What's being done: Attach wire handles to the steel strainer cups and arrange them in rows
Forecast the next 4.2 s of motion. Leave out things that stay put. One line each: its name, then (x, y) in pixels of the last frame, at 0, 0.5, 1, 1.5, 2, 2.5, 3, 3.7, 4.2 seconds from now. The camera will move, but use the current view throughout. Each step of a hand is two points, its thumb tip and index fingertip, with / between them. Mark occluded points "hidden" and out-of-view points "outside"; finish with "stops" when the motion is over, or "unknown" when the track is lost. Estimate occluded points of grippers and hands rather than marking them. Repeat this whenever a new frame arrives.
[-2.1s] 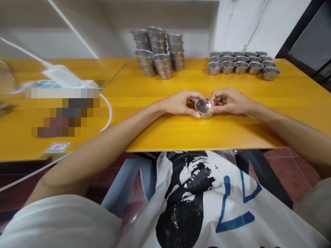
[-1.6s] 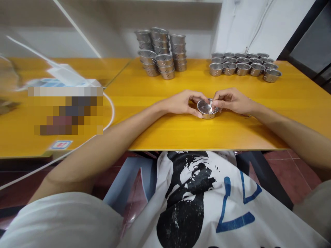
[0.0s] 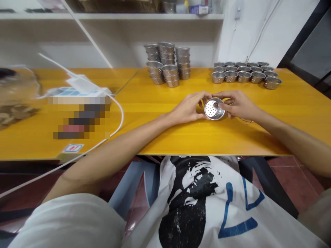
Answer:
steel strainer cup: (215, 109) (214, 109) (211, 107) (210, 107) (209, 102) (212, 107) (212, 106) (212, 100) (259, 84)
left hand: (214, 120)/(212, 102) (207, 113)/(217, 106) (209, 115)/(214, 101) (202, 112)/(217, 105) (212, 112)/(211, 94) (215, 118)/(207, 102) (214, 119)/(206, 103) (215, 113)/(209, 94) (196, 101)/(198, 87)
right hand: (216, 108)/(209, 102) (214, 110)/(210, 98) (214, 110)/(208, 104) (213, 112)/(208, 104) (212, 103)/(211, 100) (214, 103)/(213, 99) (209, 112)/(210, 110) (208, 113)/(207, 107) (254, 89)/(262, 77)

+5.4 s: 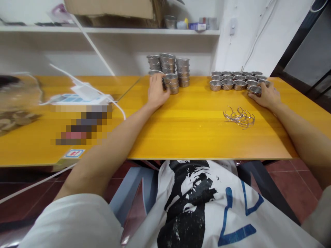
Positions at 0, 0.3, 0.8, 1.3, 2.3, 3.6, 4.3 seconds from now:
steel strainer cup: (264, 84) (266, 90) stops
steel strainer cup: (171, 79) (171, 79) (172, 80) (172, 80) (190, 86) (210, 125) (212, 124)
curved wire handle: hidden hidden hidden hidden (227, 110) (215, 113) (215, 112)
left hand: (172, 83)/(169, 79) (180, 93)/(176, 88) (180, 82)/(176, 85) (180, 85)/(172, 83) (192, 95)/(182, 92) (205, 136)/(210, 113) (213, 135)/(213, 112)
right hand: (247, 95)/(257, 88) (272, 77)/(274, 77) (274, 82)/(275, 86) unknown

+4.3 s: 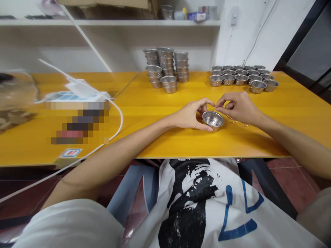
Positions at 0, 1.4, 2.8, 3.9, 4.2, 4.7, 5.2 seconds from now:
steel strainer cup: (213, 121) (214, 122) (209, 120) (207, 119) (207, 112) (211, 108) (208, 112)
curved wire handle: (216, 108) (214, 113) (211, 113) (210, 113) hidden hidden hidden
left hand: (214, 133)/(214, 109) (212, 134)/(212, 119) (209, 133)/(211, 117) (208, 132)/(209, 117) (208, 125)/(205, 109) (212, 117)/(216, 102) (211, 118)/(211, 109)
right hand: (215, 109)/(217, 110) (210, 109)/(213, 109) (209, 122)/(214, 120) (208, 123)/(211, 122) (210, 110)/(209, 102) (210, 112)/(208, 102) (208, 111)/(204, 103)

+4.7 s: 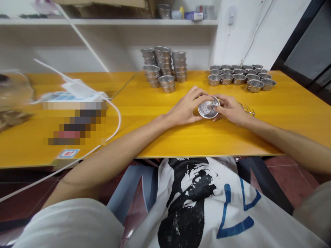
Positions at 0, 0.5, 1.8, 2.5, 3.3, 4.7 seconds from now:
steel strainer cup: (209, 107) (206, 111) (207, 103) (237, 89) (240, 85) (241, 85)
left hand: (210, 116)/(213, 101) (209, 118)/(209, 108) (208, 115)/(203, 107) (200, 111)/(203, 98) (200, 111)/(203, 100) (167, 81)/(164, 85)
right hand: (208, 111)/(206, 101) (206, 110)/(202, 103) (212, 100)/(212, 95) (234, 87)/(239, 89) (243, 89)/(242, 88) (224, 108)/(222, 105)

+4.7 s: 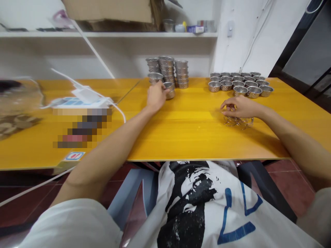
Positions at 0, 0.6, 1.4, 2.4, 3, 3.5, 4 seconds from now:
steel strainer cup: (168, 87) (194, 99) (208, 122) (211, 120) (208, 123) stops
curved wire handle: (223, 111) (222, 112) (212, 111) (213, 112) (208, 118) stops
left hand: (169, 87)/(166, 91) (195, 106)/(185, 102) (204, 132)/(208, 110) (209, 130)/(210, 113) (207, 132)/(208, 123) (205, 131)/(206, 121) (204, 131)/(207, 119)
right hand: (223, 113)/(222, 110) (228, 114)/(222, 111) (213, 114)/(211, 115) (215, 112)/(213, 115) (210, 124)/(209, 121) (208, 127)/(212, 122) (208, 126)/(212, 125)

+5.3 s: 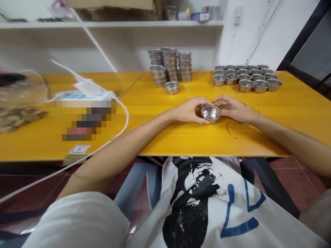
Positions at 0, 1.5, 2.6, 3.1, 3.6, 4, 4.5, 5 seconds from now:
steel strainer cup: (210, 114) (229, 90) (232, 86) stops
steel strainer cup: (172, 87) (172, 87) (173, 87) (194, 98) (207, 115) (215, 120) stops
curved wire handle: (229, 132) (229, 132) (229, 132) (221, 130) (220, 113) (219, 107) stops
left hand: (210, 125)/(213, 110) (205, 113)/(208, 98) (174, 90)/(173, 90) (196, 105)/(188, 99) (203, 126)/(207, 108) (212, 131)/(214, 113) stops
right hand: (213, 115)/(213, 104) (228, 92)/(231, 94) (230, 97)/(226, 97) (227, 128)/(224, 130) (223, 114)/(222, 115) (222, 108)/(222, 110) stops

